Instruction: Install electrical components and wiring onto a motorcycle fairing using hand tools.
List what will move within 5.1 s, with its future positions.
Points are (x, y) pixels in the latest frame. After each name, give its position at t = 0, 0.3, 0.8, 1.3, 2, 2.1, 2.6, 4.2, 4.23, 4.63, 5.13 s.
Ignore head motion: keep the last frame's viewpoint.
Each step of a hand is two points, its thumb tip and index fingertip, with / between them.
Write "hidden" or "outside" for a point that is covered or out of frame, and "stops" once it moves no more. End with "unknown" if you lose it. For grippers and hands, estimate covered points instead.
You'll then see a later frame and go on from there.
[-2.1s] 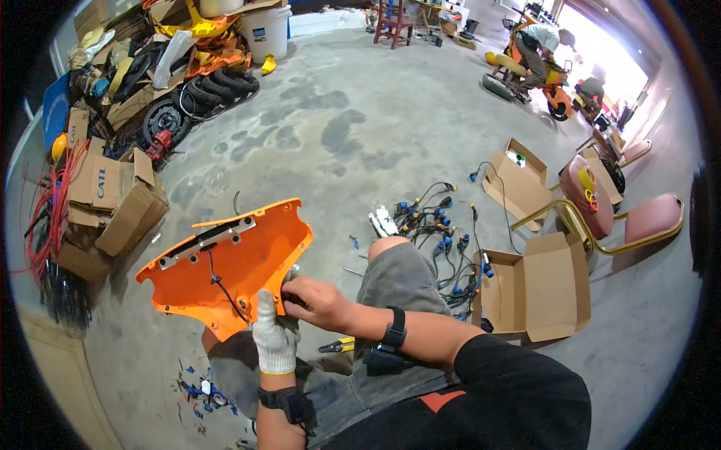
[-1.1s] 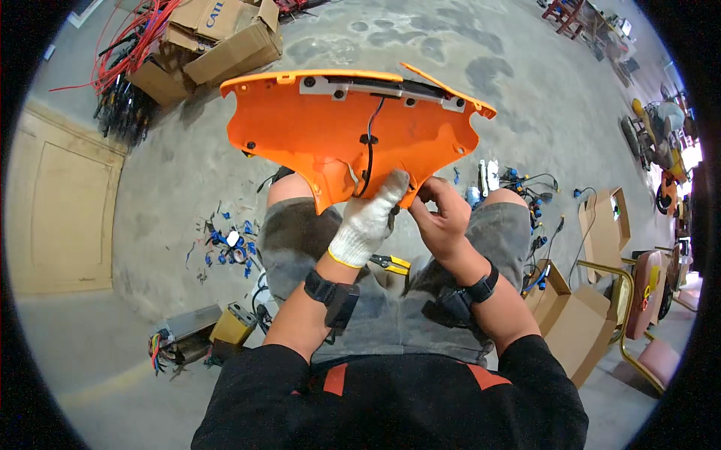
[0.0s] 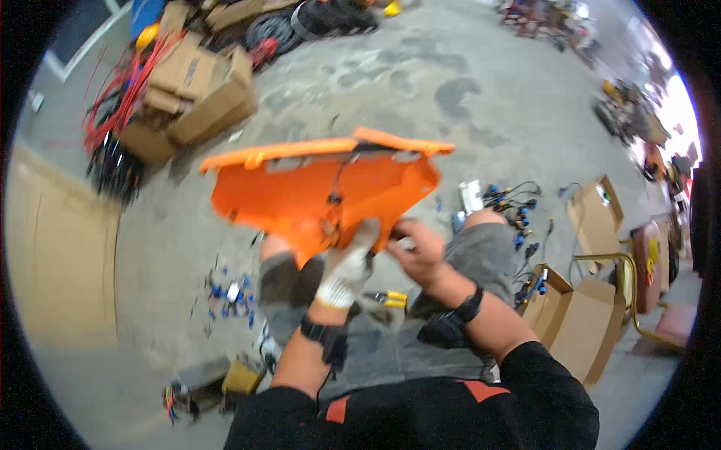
orange plastic motorcycle fairing: (327, 191) (312, 188) (312, 184) (323, 179) (332, 181) (331, 183) (335, 183) (348, 179) (349, 179) (352, 177) (345, 178)
left hand: (369, 223)/(365, 209) (356, 223)/(359, 208) (351, 220)/(353, 207) (353, 218)/(353, 215) (353, 224)/(353, 220) (353, 225)/(354, 221) (355, 226)/(354, 219) (359, 231)/(357, 227) (359, 232)/(358, 230) (357, 231)/(359, 232) (357, 230)/(356, 224)
right hand: (380, 244)/(387, 227) (368, 243)/(372, 226) (365, 237)/(368, 223) (373, 228)/(376, 219) (370, 242)/(364, 231) (368, 242)/(364, 231) (372, 242)/(369, 233) (377, 243)/(374, 236) (377, 242)/(375, 235) (370, 237)/(372, 236) (368, 243)/(370, 237)

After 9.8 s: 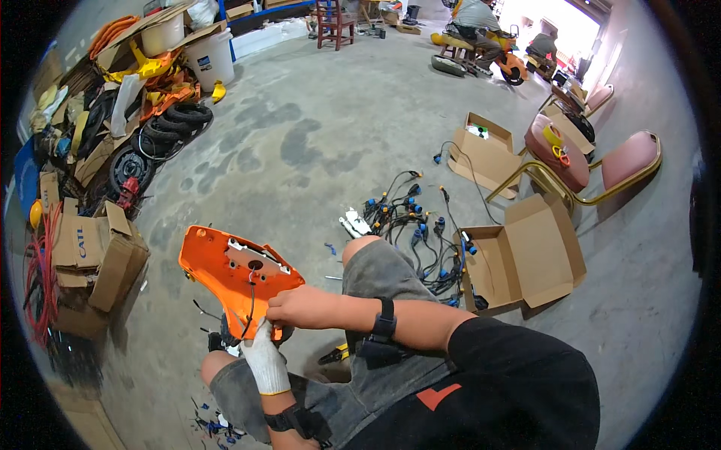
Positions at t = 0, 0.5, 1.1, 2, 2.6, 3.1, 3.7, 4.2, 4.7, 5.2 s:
left hand: (264, 318)/(261, 313) (260, 318)/(260, 312) (266, 315)/(263, 313) (266, 315)/(264, 313) (264, 317)/(261, 314) (267, 317)/(267, 313) (265, 316)/(261, 310) (266, 316)/(264, 312) (266, 319)/(261, 313) (274, 312)/(273, 306)

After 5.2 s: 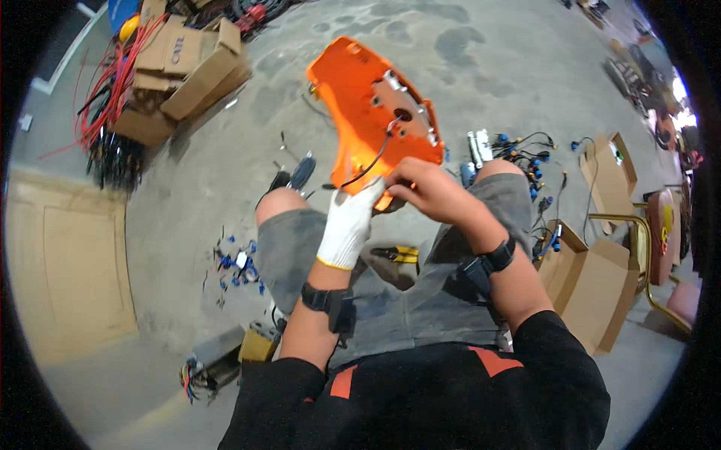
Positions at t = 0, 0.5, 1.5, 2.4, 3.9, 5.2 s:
orange plastic motorcycle fairing: (372, 118) (371, 123) (352, 118) (359, 121) stops
left hand: (380, 180)/(380, 173) (380, 184)/(383, 187) (377, 179)/(380, 179) (372, 183)/(368, 172) (367, 183)/(362, 173) (367, 184)/(364, 176)
right hand: (393, 191)/(394, 184) (395, 197)/(396, 189) (394, 193)/(395, 182) (388, 200)/(391, 192) (381, 200)/(390, 190) (379, 200)/(385, 188)

